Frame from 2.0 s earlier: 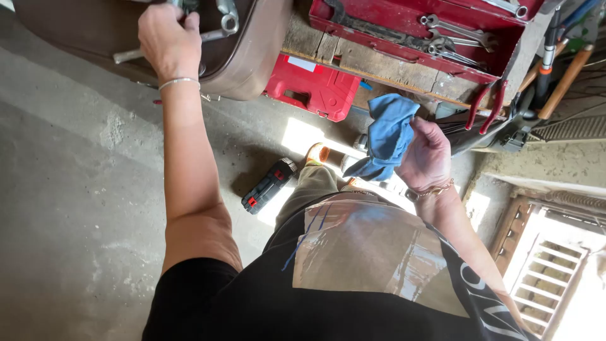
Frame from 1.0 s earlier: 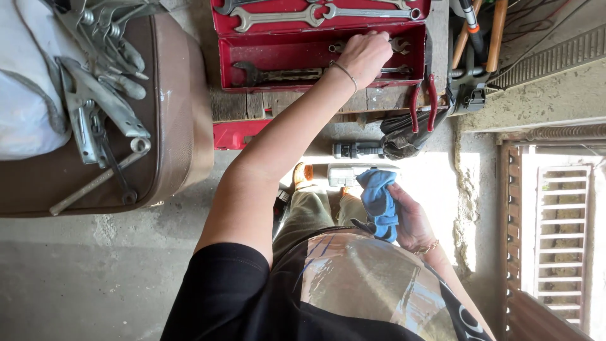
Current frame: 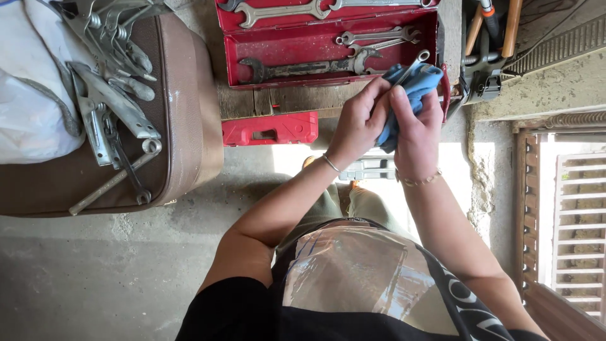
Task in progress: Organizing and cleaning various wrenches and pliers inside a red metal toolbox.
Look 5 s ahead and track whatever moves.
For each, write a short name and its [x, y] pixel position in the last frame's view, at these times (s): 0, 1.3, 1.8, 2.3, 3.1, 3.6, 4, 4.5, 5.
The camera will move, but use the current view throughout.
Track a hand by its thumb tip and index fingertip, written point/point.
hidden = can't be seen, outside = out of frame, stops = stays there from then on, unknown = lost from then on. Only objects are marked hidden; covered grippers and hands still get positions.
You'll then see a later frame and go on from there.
blue cleaning cloth: [409, 95] [351, 191] [355, 189] [362, 191] [387, 197] [388, 187] [388, 128] [354, 149] [350, 170]
silver combination wrench: [405, 75] [154, 158] [152, 163] [143, 170] stops
silver double open-end wrench: [379, 45] [379, 45] [379, 45] [379, 45] [386, 38] [392, 35] [380, 117] [365, 121] [357, 132]
left hand: [391, 93]/[391, 94] [163, 191]/[128, 179] [159, 193]/[132, 191] [276, 135]/[271, 127] [356, 45]/[359, 46] [362, 51]/[362, 50] [376, 130]/[376, 130] [351, 162]/[357, 158] [331, 148]/[328, 129]
right hand: [407, 90]/[405, 78] [349, 168]/[345, 171] [352, 166]/[349, 172] [375, 163]/[356, 169] [402, 176]/[378, 176] [408, 168]/[384, 172] [404, 100]/[392, 99] [356, 128]/[352, 133] [347, 153]/[352, 156]

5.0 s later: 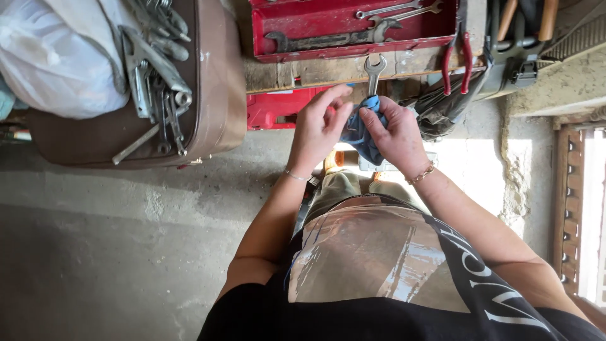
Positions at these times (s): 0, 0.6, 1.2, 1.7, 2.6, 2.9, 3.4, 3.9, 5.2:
blue cleaning cloth: [365, 131] [331, 166] [350, 179] [347, 178] [371, 181] [377, 183] [379, 184] [380, 184] [389, 87]
silver double open-end wrench: [372, 93] [289, 99] [162, 115] [156, 112] [159, 139] stops
slim silver wrench: [407, 14] [407, 14] [407, 14] [407, 14] [407, 14] [413, 38] [409, 44] [409, 46] hidden
left hand: [346, 109]/[344, 92] [293, 104]/[294, 92] [165, 125]/[142, 114] [166, 124]/[152, 125] [384, 31]/[382, 43] [390, 35]/[392, 40] [393, 45]/[393, 43] [394, 52]/[395, 46] [379, 106]/[380, 105]
right hand: [362, 113]/[366, 118] [323, 159]/[331, 154] [339, 169]/[344, 166] [342, 168]/[344, 165] [369, 165]/[366, 168] [379, 167]/[376, 170] [381, 166]/[377, 170] [381, 166]/[377, 169] [389, 63]/[385, 68]

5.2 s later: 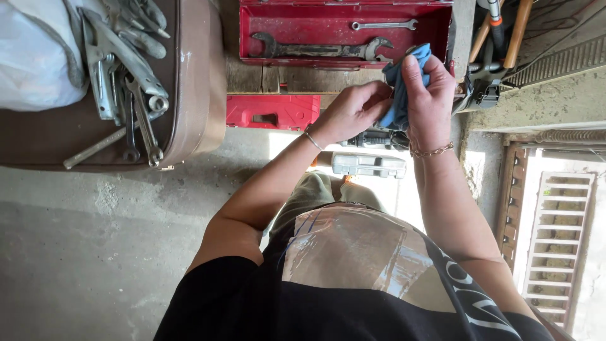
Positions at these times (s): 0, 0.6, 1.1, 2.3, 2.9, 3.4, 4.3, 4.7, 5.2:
blue cleaning cloth: [401, 85] [337, 123] [315, 144] [336, 181] [345, 184] [367, 191] [390, 135] [364, 98] [323, 142]
slim silver wrench: hidden [337, 72] [294, 115] [117, 113] [114, 139] stops
small silver combination wrench: [384, 25] [384, 25] [384, 25] [384, 25] [384, 25] [382, 33] [388, 44] [358, 91] [323, 94]
left hand: [388, 104]/[388, 103] [328, 128]/[326, 130] [293, 127]/[293, 123] [124, 109]/[123, 121] [309, 67]/[303, 69] [355, 37]/[354, 40] [374, 75]/[368, 83] [349, 128]/[345, 129] [312, 139]/[308, 141]
right hand: [404, 60]/[399, 65] [328, 109]/[332, 111] [301, 150]/[316, 149] [323, 175]/[329, 170] [340, 164]/[335, 170] [366, 170]/[357, 177] [417, 112]/[396, 103] [365, 70]/[356, 69] [310, 121]/[308, 118]

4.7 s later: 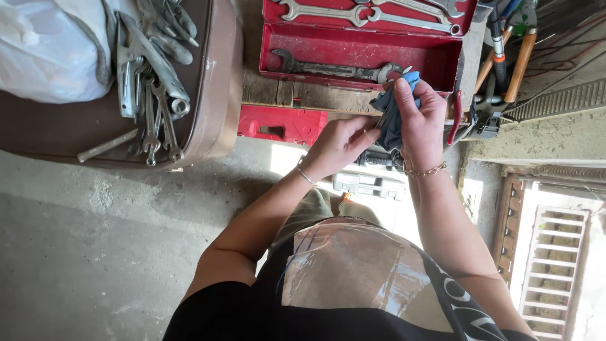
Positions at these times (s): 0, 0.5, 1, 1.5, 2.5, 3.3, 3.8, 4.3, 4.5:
blue cleaning cloth: [395, 109] [352, 147] [307, 178] [322, 203] [344, 200] [359, 198] [362, 196] [363, 193] [368, 177]
small silver combination wrench: [390, 102] [360, 99] [270, 149] [165, 130] [151, 137] stops
large dark open-end wrench: [333, 69] [333, 69] [333, 69] [333, 69] [333, 69] [333, 82] [335, 80] [343, 72] [358, 60]
left hand: [376, 137]/[371, 138] [341, 143]/[336, 145] [279, 154]/[278, 146] [150, 104]/[151, 115] [321, 82]/[310, 84] [324, 83]/[329, 77] [329, 86]/[333, 73] [333, 80]/[335, 64] [345, 70]/[350, 49]
right hand: [400, 82]/[391, 81] [342, 125]/[340, 122] [296, 176]/[319, 180] [309, 197]/[308, 189] [337, 189]/[332, 188] [356, 183]/[353, 183] [359, 180]/[355, 182] [362, 178]/[356, 179] [380, 158]/[367, 155]

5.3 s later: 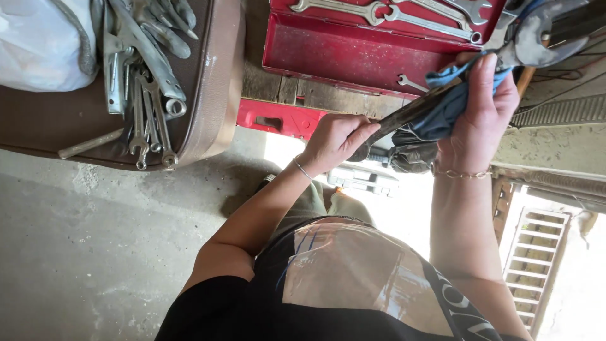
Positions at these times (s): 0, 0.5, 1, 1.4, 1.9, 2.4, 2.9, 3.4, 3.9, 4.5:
blue cleaning cloth: [453, 102] [377, 119] [322, 137] [308, 192] [320, 196] [320, 191] [324, 183] [351, 179] [377, 193] [381, 191]
large dark open-end wrench: [440, 95] [410, 66] [339, 70] [150, 100] [139, 81] [150, 77] [136, 67] stops
left hand: [376, 128]/[369, 135] [356, 119]/[350, 129] [301, 152]/[296, 164] [131, 174]/[159, 176] [114, 120]/[135, 143] [159, 122]/[142, 142] [154, 117]/[136, 127] [308, 84]/[302, 79] [410, 66]/[410, 72] [400, 78]/[405, 74]
right hand: [490, 62]/[474, 65] [372, 103]/[374, 98] [315, 112]/[317, 116] [299, 173]/[299, 169] [307, 181]/[308, 176] [310, 175]/[313, 170] [319, 164]/[319, 162] [358, 150]/[347, 157] [391, 169]/[376, 170] [395, 166]/[378, 169]

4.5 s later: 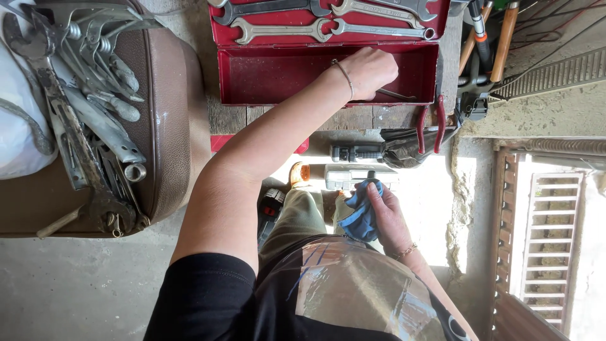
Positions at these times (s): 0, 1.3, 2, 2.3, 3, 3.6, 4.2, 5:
blue cleaning cloth: [362, 211] [342, 159] [298, 208] [303, 202] [222, 93] [390, 77] [251, 100] [396, 80]
tiny open-end wrench: [391, 93] [372, 98] [243, 136] [210, 148] [150, 169] stops
left hand: [365, 85]/[369, 80] [334, 159]/[339, 156] [227, 186]/[223, 175] [78, 182]/[64, 183] [225, 140]/[205, 124] [237, 120]/[225, 115] [241, 120]/[217, 107] [248, 114]/[230, 113]
right hand: [372, 184]/[357, 188] [348, 131]/[342, 136] [288, 201]/[290, 194] [312, 184]/[300, 180] [246, 108]/[216, 104] [400, 86]/[392, 71] [255, 105]/[249, 95] [404, 85]/[411, 73]

